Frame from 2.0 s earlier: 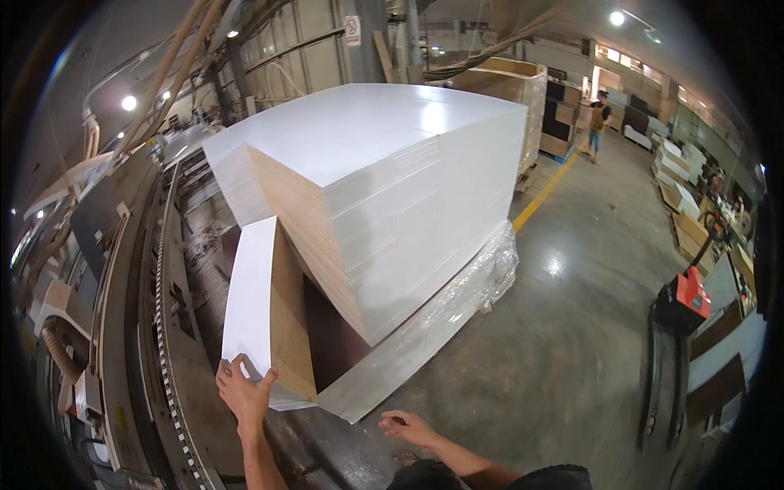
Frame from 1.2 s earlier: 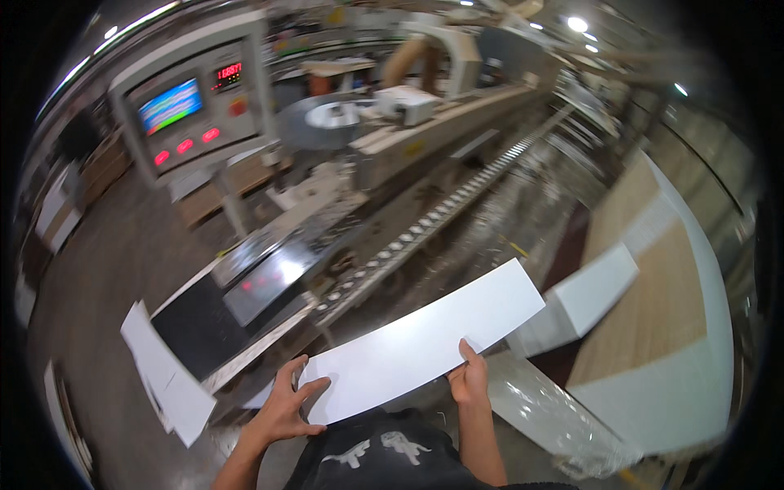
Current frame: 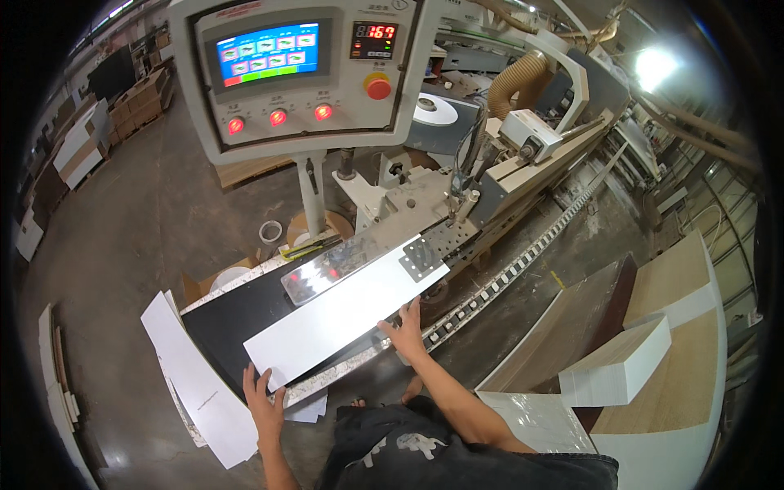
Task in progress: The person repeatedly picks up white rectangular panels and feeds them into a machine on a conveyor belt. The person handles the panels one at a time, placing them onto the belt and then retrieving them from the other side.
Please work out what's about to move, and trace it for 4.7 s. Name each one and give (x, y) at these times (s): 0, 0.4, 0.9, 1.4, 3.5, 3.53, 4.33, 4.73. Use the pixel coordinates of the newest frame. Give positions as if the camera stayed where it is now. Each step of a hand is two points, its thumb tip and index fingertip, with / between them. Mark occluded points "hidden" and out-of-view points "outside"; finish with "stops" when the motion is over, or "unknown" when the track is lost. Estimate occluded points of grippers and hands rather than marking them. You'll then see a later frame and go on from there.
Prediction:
white rectangular panel: (347, 311) (379, 291) (422, 278) (476, 249) hidden hidden hidden hidden
white rectangular panel: (648, 354) (648, 354) (648, 354) (648, 354) (525, 386) (513, 385) (340, 336) (346, 314)
left hand: (281, 390)/(268, 372) (308, 373)/(296, 358) (366, 335)/(358, 322) (395, 340)/(393, 325) (412, 443)/(391, 415) (396, 446)/(375, 419) (260, 389)/(258, 376) (287, 384)/(257, 357)
right hand: (377, 324)/(404, 297) (407, 308)/(423, 291) (460, 264)/(466, 254) (458, 274)/(431, 274) (525, 399)/(515, 390) (514, 396)/(506, 388) (375, 337)/(391, 322) (361, 331)/(406, 303)

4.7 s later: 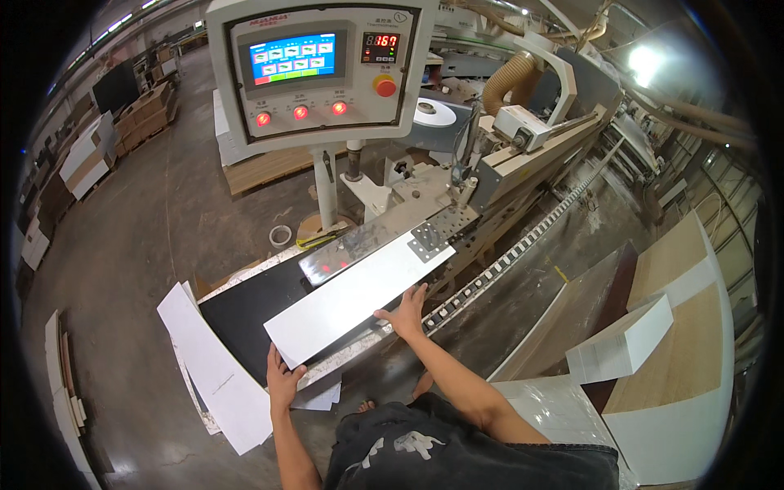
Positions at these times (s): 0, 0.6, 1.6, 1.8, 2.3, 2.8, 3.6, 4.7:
white rectangular panel: (359, 298) (403, 271) (484, 232) (510, 213) (510, 213) hidden hidden hidden
white rectangular panel: (652, 332) (652, 332) (652, 332) (652, 332) (652, 332) (656, 336) (588, 370) (344, 309)
left hand: (302, 367)/(273, 343) (328, 353)/(302, 331) (398, 310)/(386, 290) (415, 321)/(408, 304) (516, 333)/(517, 317) (620, 373)/(625, 339) (512, 429)/(523, 384) (271, 369)/(260, 358)
right hand: (373, 314)/(415, 288) (400, 298)/(439, 265) (475, 249)/(445, 259) (495, 261)/(471, 267) (485, 403)/(495, 394) (532, 446)/(537, 440) (584, 374)/(575, 361) (379, 313)/(414, 288)

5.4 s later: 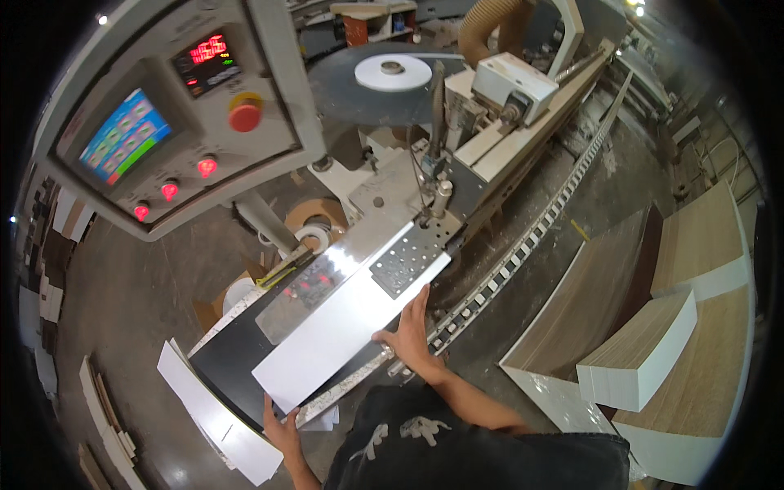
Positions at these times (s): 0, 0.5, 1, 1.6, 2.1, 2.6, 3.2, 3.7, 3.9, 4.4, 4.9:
white rectangular panel: (352, 322) (415, 282) (468, 275) (677, 397) hidden hidden hidden hidden hidden hidden hidden
white rectangular panel: (669, 350) (669, 350) (669, 350) (669, 350) (669, 350) (663, 356) (538, 394) (344, 377) (334, 358) (331, 336) (379, 302)
left hand: (296, 410)/(268, 394) (334, 372)/(304, 356) (385, 312)/(358, 297) (362, 378)/(337, 370) (591, 396)/(596, 370) (621, 404)/(629, 362) (425, 426)/(403, 383) (273, 430)/(254, 412) (267, 406)/(248, 392) (287, 417)/(257, 395) (312, 397)/(289, 375)
right hand: (374, 334)/(418, 294) (417, 284)/(456, 246) (521, 470)/(536, 408) outside/(629, 468) outside/(609, 472) (580, 456)/(577, 446) (595, 389)/(587, 376) (394, 356)/(396, 353) (376, 338)/(394, 320) (360, 340)/(402, 306) (398, 311)/(437, 269)

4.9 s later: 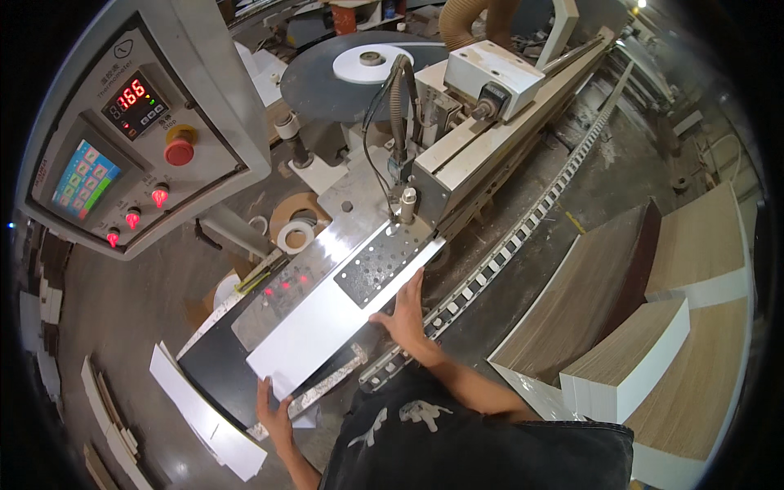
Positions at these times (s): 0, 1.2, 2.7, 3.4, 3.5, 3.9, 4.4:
white rectangular panel: (345, 312) (464, 221) hidden hidden hidden hidden hidden
white rectangular panel: (657, 361) (657, 361) (539, 418) (318, 372) (313, 362) (315, 330) (347, 300)
left hand: (290, 402)/(267, 381) (390, 391)/(388, 371) (441, 488)/(443, 458) (269, 432)/(260, 417) (271, 423)/(259, 410) (283, 408)/(256, 391) (307, 386)/(279, 371)
right hand: (369, 318)/(408, 274) (438, 308)/(425, 298) (549, 411)/(549, 391) (367, 359)/(370, 341) (357, 353)/(370, 326) (346, 342)/(384, 297) (381, 311)/(413, 266)

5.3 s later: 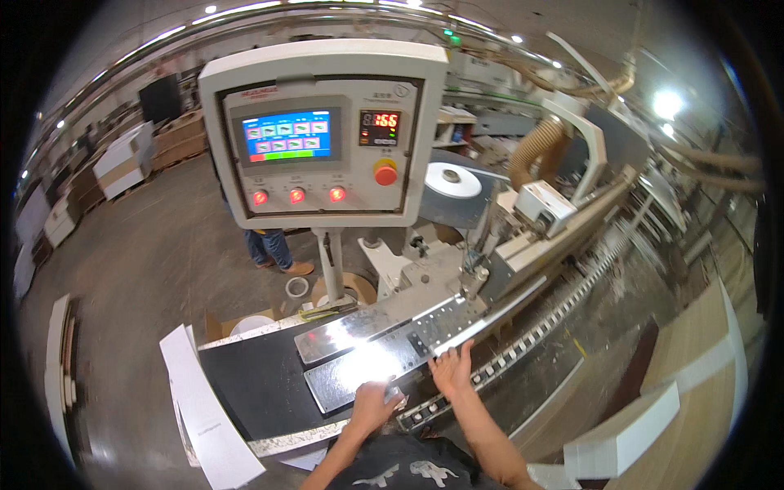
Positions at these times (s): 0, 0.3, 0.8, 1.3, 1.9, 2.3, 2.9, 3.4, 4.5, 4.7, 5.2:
white rectangular panel: (492, 316) (527, 291) (527, 291) hidden hidden hidden hidden hidden hidden hidden hidden
white rectangular panel: (649, 424) (649, 424) (649, 424) (652, 426) (626, 441) (487, 450) (361, 390) (364, 369) (472, 329) (490, 326) (529, 303)
left hand: (405, 399)/(396, 379) (432, 437)/(432, 419) (529, 465)/(538, 443) (608, 471)/(623, 439) (551, 487)/(579, 453) outside/(411, 458) (289, 453)/(289, 410) (288, 434)/(269, 414) (408, 379)/(391, 358) (401, 393)/(381, 369) (434, 421)/(435, 398)
right hand: (474, 341)/(444, 338) (489, 371)/(464, 365) (465, 470)/(467, 460) outside (597, 476)/(587, 465) (524, 442)/(521, 436) (387, 394)/(426, 377) (382, 390)/(426, 369) (441, 365)/(427, 365) (476, 340)/(441, 338) (486, 400)/(470, 395)

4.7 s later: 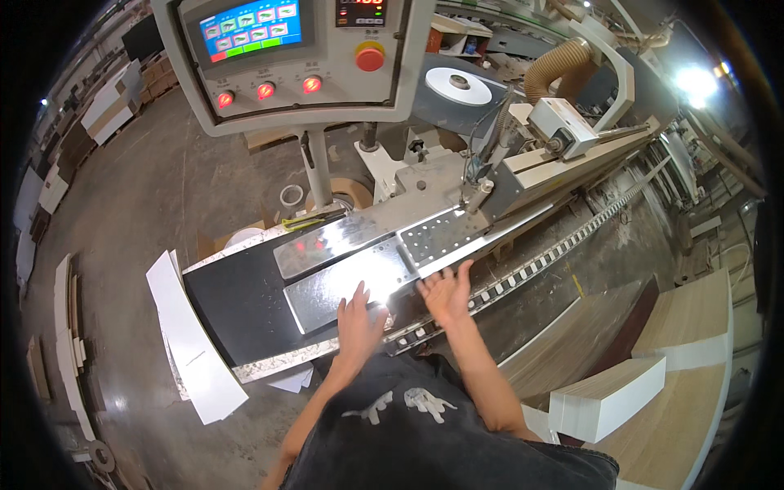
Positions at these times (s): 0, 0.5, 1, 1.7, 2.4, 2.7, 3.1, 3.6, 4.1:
white rectangular panel: (489, 245) (534, 226) hidden hidden hidden hidden hidden hidden hidden
white rectangular panel: (633, 396) (633, 396) (633, 396) (627, 405) (435, 379) (351, 348) (349, 302) (375, 276) (429, 261)
left hand: (386, 313)/(365, 285) (419, 349)/(421, 323) (573, 431)/(591, 402) (565, 436)/(589, 400) (343, 443)/(344, 401) (295, 420)/(283, 378) (283, 369)/(268, 337) (288, 349)/(277, 329) (343, 320)/(332, 299)
right hand: (472, 260)/(433, 252) (477, 329)/(461, 319) (492, 419)/(497, 409) (535, 432)/(536, 420) (450, 377)/(443, 367) (368, 342)/(371, 335) (365, 307)/(406, 298) (384, 305)/(407, 287) (441, 272)/(453, 250)

